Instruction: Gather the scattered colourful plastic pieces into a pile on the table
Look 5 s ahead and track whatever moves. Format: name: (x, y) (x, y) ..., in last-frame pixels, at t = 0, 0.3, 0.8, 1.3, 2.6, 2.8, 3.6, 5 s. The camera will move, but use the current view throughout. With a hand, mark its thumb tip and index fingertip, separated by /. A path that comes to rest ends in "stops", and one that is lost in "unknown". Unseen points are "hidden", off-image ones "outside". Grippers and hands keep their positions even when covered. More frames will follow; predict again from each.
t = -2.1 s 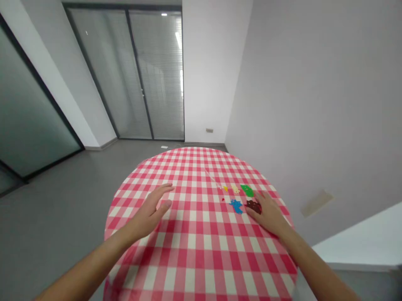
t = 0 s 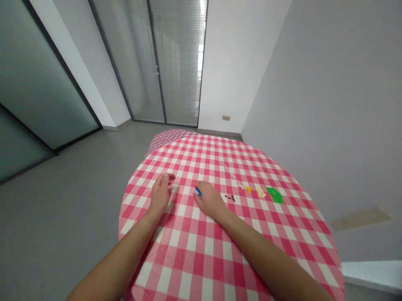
small colourful plastic pieces: (231, 196) (214, 193) (206, 190) (212, 189) (215, 190) (216, 191) (199, 189) (181, 185)
left hand: (167, 174)/(173, 177) (157, 172)/(166, 175) (154, 171)/(160, 172) (175, 178)/(176, 172) (174, 177)/(177, 175) (174, 177)/(177, 175) (174, 177)/(177, 176) (164, 171)/(169, 170)
right hand: (194, 193)/(193, 185) (175, 186)/(173, 183) (170, 176)/(167, 175) (274, 188)/(277, 182) (221, 197)/(218, 190) (252, 185)/(252, 180) (218, 195)/(219, 185) (236, 178)/(235, 173)

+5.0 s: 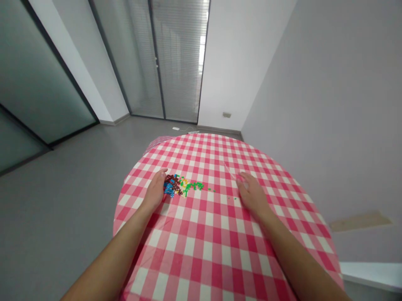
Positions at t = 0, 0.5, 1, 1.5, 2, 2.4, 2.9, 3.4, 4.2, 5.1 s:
small colourful plastic pieces: (180, 186) (180, 186) (175, 186) (174, 185) (178, 184) (171, 184) (177, 182) (177, 184) (183, 180) (180, 181)
right hand: (237, 180)/(236, 174) (221, 191)/(221, 182) (173, 196)/(176, 178) (179, 178)/(175, 176) (183, 185)/(184, 174) (167, 196)/(167, 176) (180, 185)/(178, 177) (178, 179)/(176, 176) (198, 166)/(196, 164) (189, 165)/(187, 162)

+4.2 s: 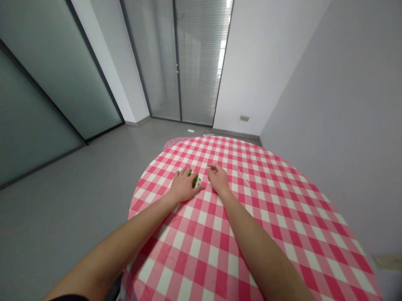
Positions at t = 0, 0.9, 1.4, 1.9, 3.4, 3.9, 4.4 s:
small colourful plastic pieces: (193, 181) (191, 181) (191, 182) (189, 176) (188, 178) (183, 176) (181, 179)
left hand: (203, 186)/(198, 174) (194, 203)/(195, 174) (199, 191)/(194, 171) (189, 176)/(187, 176) (195, 173)/(195, 170) (172, 160)/(182, 159) (173, 160)/(182, 159)
right hand: (209, 168)/(208, 166) (200, 167)/(198, 164) (207, 162)/(204, 161) (201, 170)/(200, 166) (202, 170)/(202, 166) (194, 166)/(192, 163) (180, 172)/(179, 170)

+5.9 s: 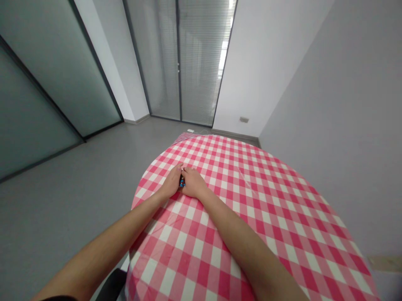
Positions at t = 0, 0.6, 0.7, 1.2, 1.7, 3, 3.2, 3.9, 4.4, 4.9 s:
small colourful plastic pieces: (182, 181) (189, 182) (190, 182) (192, 180) (198, 180) (192, 181) stops
left hand: (179, 167)/(184, 164) (188, 167)/(193, 170) (192, 167)/(197, 170) (195, 177)/(194, 165) (205, 188)/(198, 169) unknown
right hand: (178, 188)/(179, 175) (185, 194)/(190, 170) (183, 191)/(188, 170) (188, 183)/(193, 165) (237, 189)/(239, 176) (244, 234)/(247, 213) stops

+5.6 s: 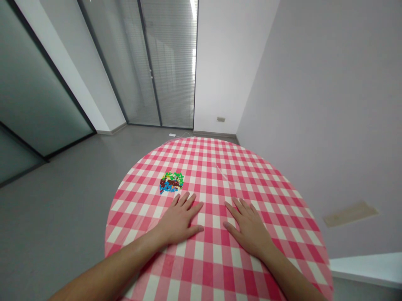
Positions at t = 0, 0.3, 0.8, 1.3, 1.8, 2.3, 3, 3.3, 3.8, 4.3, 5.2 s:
small colourful plastic pieces: (171, 182) (171, 182) (171, 182) (171, 182) (171, 182) (173, 182) (177, 185) (183, 191) (192, 201) (202, 209) (197, 209)

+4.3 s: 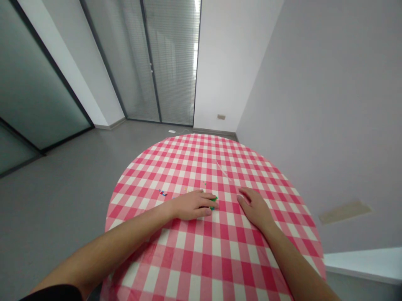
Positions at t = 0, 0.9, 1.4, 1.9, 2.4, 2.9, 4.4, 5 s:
small colourful plastic pieces: (202, 204) (196, 204) (199, 205) (194, 208) (199, 211) (196, 212) (202, 214) (202, 213)
left hand: (213, 211)/(221, 208) (182, 194)/(186, 185) (197, 199)/(201, 188) (189, 183)/(197, 176) (191, 179)/(201, 175) (195, 190)/(201, 188) (196, 197)/(199, 198) (197, 199)/(201, 199)
right hand: (239, 195)/(239, 189) (238, 194)/(237, 194) (206, 187)/(204, 180) (197, 196)/(192, 193) (207, 195)/(203, 203) (202, 204)/(194, 194) (218, 204)/(214, 205) (216, 209)/(209, 210)

